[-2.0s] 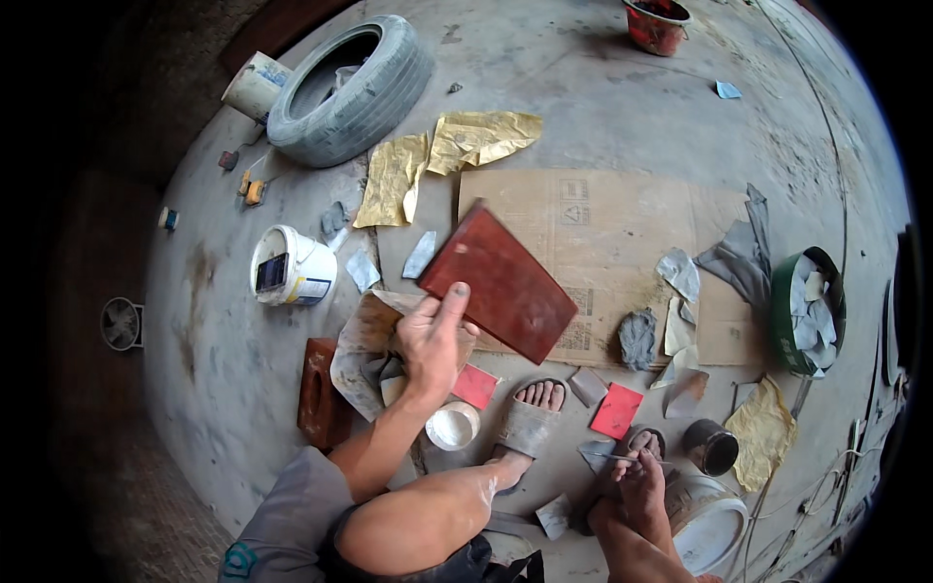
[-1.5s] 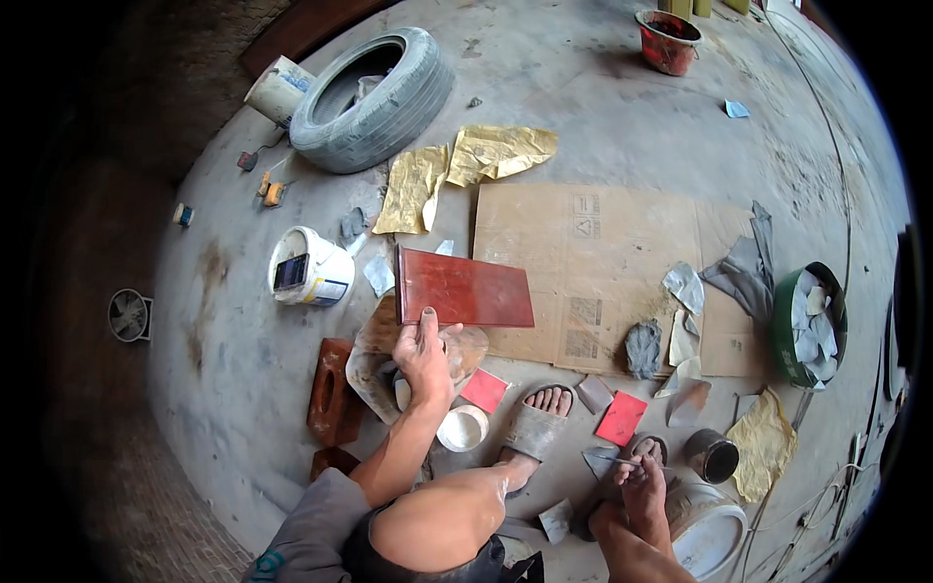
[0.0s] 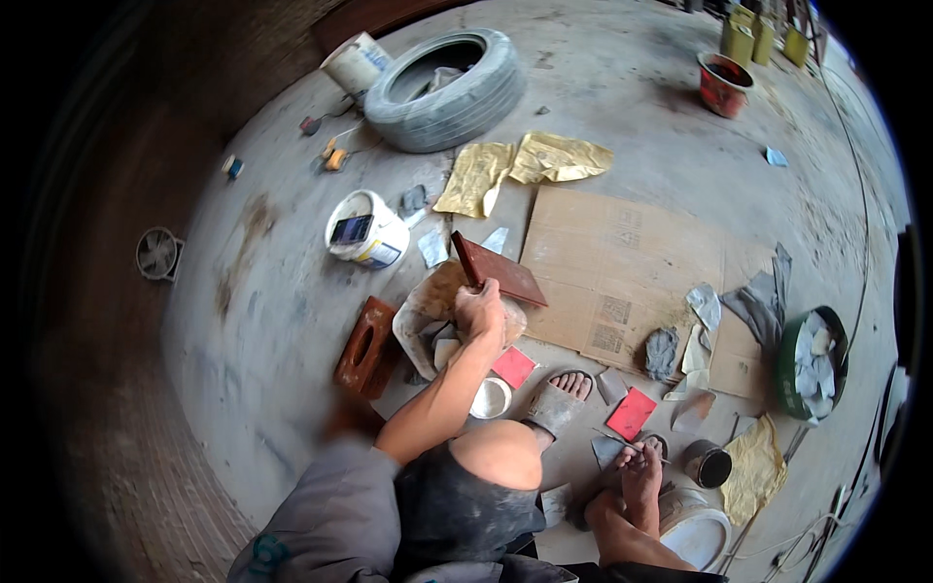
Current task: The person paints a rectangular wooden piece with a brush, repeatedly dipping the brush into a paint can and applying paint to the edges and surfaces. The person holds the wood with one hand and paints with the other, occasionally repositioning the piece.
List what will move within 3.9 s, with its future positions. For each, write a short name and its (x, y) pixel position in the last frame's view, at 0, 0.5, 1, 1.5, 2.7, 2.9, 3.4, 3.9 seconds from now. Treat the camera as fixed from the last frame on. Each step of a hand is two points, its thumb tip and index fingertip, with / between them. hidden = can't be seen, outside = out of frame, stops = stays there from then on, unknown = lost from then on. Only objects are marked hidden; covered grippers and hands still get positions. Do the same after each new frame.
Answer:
red-brown wooden panel: (499, 271) (493, 284) (507, 289) stops
red-brown wooden panel: (350, 420) (350, 420) (350, 420) (350, 420) (347, 442) (376, 332) (501, 282) (615, 377)
thin paintbrush: (633, 446) (635, 446) hidden hidden hidden hidden (742, 527) (713, 488)
left hand: (490, 280)/(485, 288) (492, 294)/(486, 309) (522, 321)/(488, 311) (476, 468)/(489, 452) (375, 453)/(344, 419) (376, 440)/(342, 406) (482, 352)/(504, 241) (598, 422)/(658, 369)
right hand: (651, 445)/(640, 446) (653, 442)/(646, 444) (661, 442)/(653, 445) (660, 440)/(650, 443) (675, 446)/(658, 443) (708, 464)/(691, 457) (745, 520)/(746, 509) (708, 483)/(710, 475)

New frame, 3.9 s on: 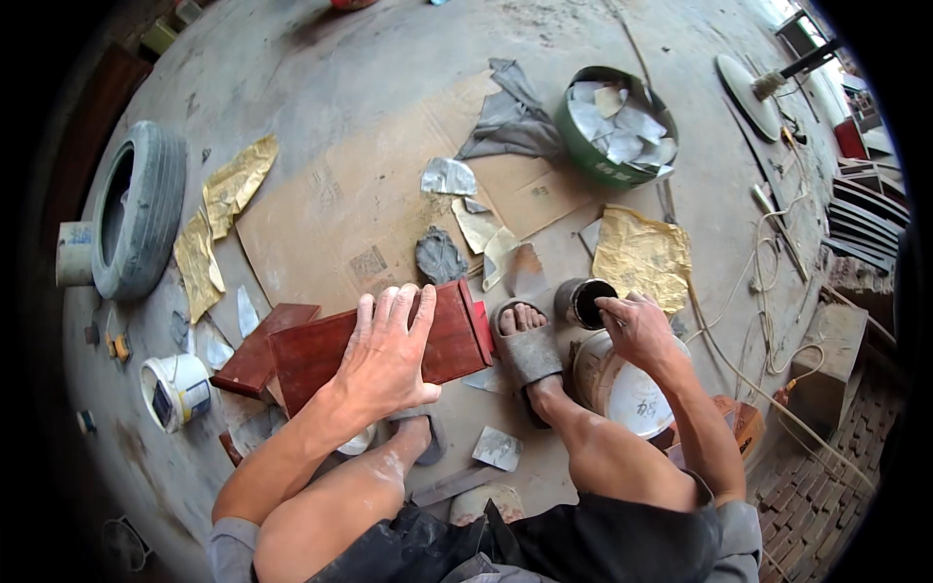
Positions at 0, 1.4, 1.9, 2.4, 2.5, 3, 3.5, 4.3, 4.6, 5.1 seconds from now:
red-brown wooden panel: (379, 350) (409, 352) (411, 353) (401, 353) (399, 355) (395, 357) (394, 359) (395, 354) stops
thin paintbrush: (618, 313) (619, 316) (647, 296) (646, 301) (614, 312) (570, 317) (567, 314) (562, 329) (562, 339) (565, 356)
left hand: (427, 382)/(427, 291) (427, 402)/(436, 308) (426, 403)/(437, 309) (437, 410)/(447, 312) (436, 413)/(449, 314) (430, 417)/(451, 320) (430, 419)/(453, 323) (429, 415)/(448, 317) (427, 411)/(443, 312) (423, 407)/(437, 306)
right hand: (608, 314)/(603, 305) (605, 306)/(601, 300) (635, 292)/(629, 305) (679, 280)/(660, 293) (651, 288)/(632, 300) (600, 299)/(576, 311) (594, 297)/(572, 310) (591, 307)/(570, 321) (590, 317)/(572, 332) (586, 335)/(570, 349)

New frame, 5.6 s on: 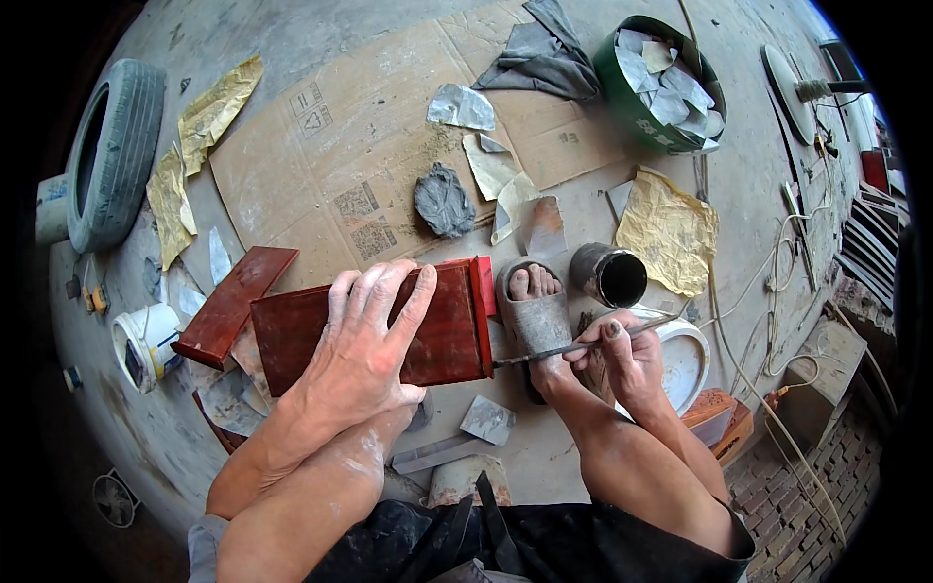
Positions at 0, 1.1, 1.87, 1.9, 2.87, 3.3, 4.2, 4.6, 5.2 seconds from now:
red-brown wooden panel: hidden (384, 339) (379, 309) (379, 308) (414, 320) (413, 325) (429, 355) stops
thin paintbrush: (586, 344) (583, 284) (599, 330) (598, 329) (558, 378) (552, 384) (553, 316) (564, 298) (569, 304)
right hand: (610, 322)/(587, 336) (625, 271)/(594, 281) (639, 305)/(612, 319) (642, 303)/(614, 317) (602, 369)/(564, 370) (587, 371)/(551, 380) (599, 316)/(560, 308) (616, 306)/(579, 287) (611, 305)/(574, 295)

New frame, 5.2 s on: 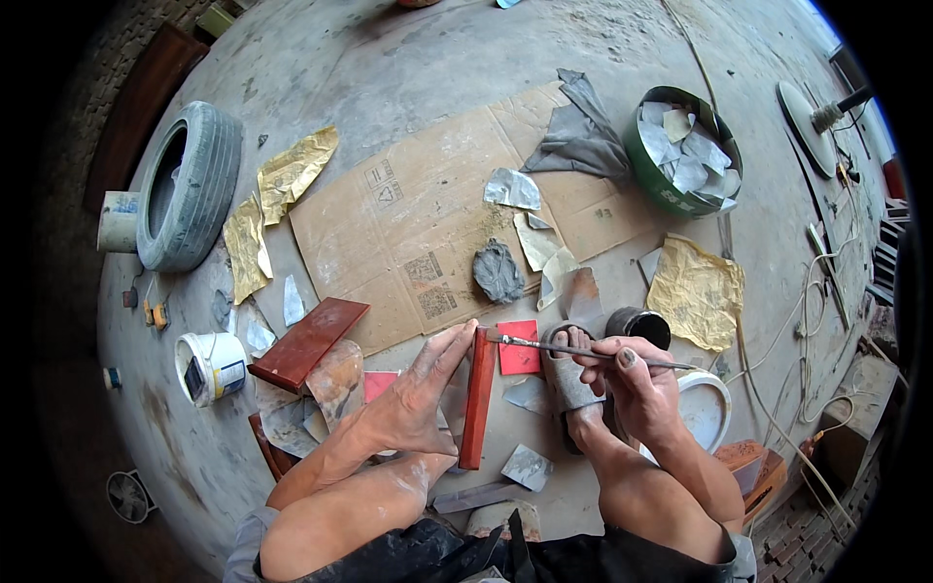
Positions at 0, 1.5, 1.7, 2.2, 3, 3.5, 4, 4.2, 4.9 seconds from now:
red-brown wooden panel: (475, 396) (474, 375) (473, 369) (476, 365) (477, 373) (476, 369) (480, 385) stops
thin paintbrush: (590, 353) (673, 341) (715, 346) (597, 404) (583, 385) (580, 421) (582, 377) (584, 360) (588, 350)
left hand: (474, 438)/(474, 327) (475, 427)/(461, 313) (477, 422)/(459, 310) (479, 420)/(463, 308) (470, 427)/(464, 307) (467, 430)/(460, 307) (468, 433)/(469, 316) (469, 436)/(473, 320) unknown
right hand: (624, 353)/(594, 346) (669, 336)/(664, 338) (741, 336)/(726, 343) (648, 379)/(617, 390) (627, 391)/(597, 385) (612, 414)/(580, 415) (621, 378)/(589, 372) (627, 363)/(593, 357) (630, 354)/(596, 344)

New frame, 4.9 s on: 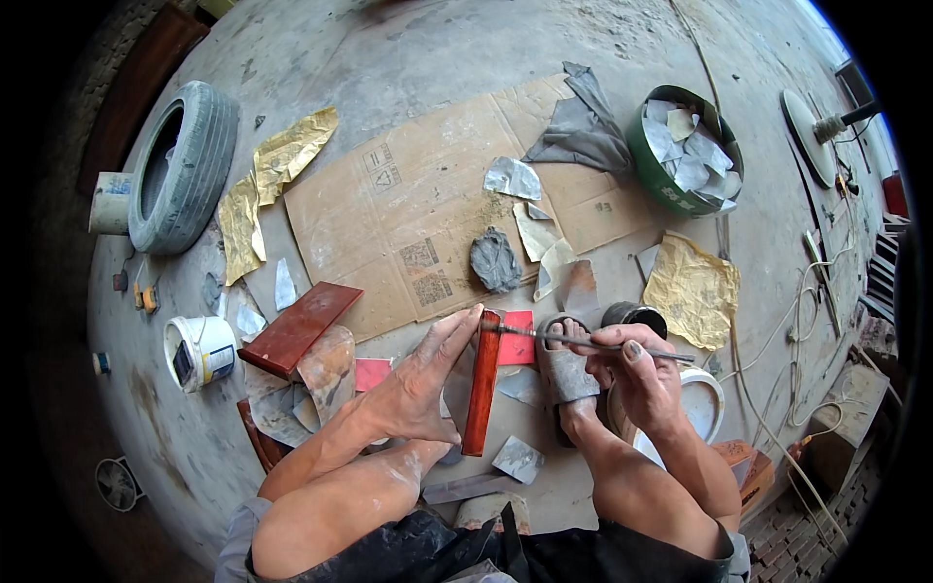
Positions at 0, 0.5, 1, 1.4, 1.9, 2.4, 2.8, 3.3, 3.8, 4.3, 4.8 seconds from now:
red-brown wooden panel: (478, 379) (478, 379) (467, 365) (466, 357) (468, 353) (471, 370) (476, 388) (408, 304) stops
thin paintbrush: (589, 343) (588, 344) (573, 400) (572, 408) (571, 408) (577, 372) (611, 324) (653, 380) (636, 396) (634, 396) (633, 387)
right hand: (632, 348)/(597, 337) (632, 347)/(597, 339) (608, 393)/(576, 397) (609, 402)/(577, 405) (608, 403)/(576, 405) (611, 370)/(578, 368) (659, 335)/(627, 321) (701, 375)/(672, 375) (675, 394)/(656, 392) (663, 390)/(645, 392) (663, 379)/(647, 382)

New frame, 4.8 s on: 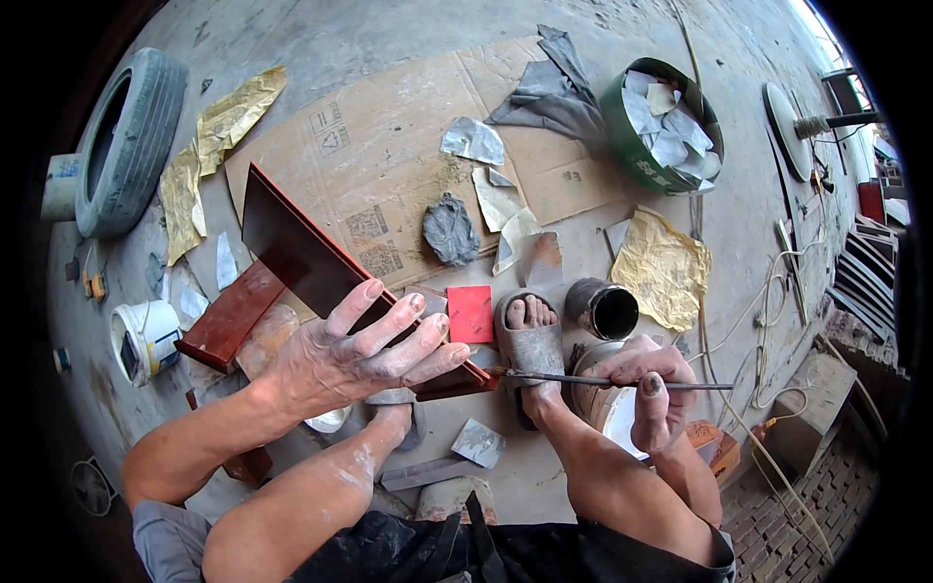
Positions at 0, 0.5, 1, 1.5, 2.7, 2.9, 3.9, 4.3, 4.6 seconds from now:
red-brown wooden panel: (354, 289) (354, 293) (383, 356) (371, 337) (340, 398) (341, 397) (339, 393) (338, 386) (337, 380)
thin paintbrush: (612, 382) (617, 379) (621, 325) (629, 304) (538, 335) (536, 336) (538, 350) (537, 362) (537, 368)
left hand: (406, 347)/(460, 344) (399, 345)/(453, 336) (358, 329)/(429, 271) (417, 284)/(435, 276) (393, 383)/(387, 375) (393, 381)/(391, 372) (390, 377)/(391, 367) (388, 367)/(397, 356) (384, 360)/(389, 352)
right hand: (648, 374)/(627, 377) (658, 372)/(636, 370) (689, 329)/(649, 320) (677, 304)/(647, 296) (568, 318)/(546, 327) (564, 319)/(545, 330) (562, 330)/(541, 344) (558, 339)/(538, 355) (554, 345)/(536, 365)

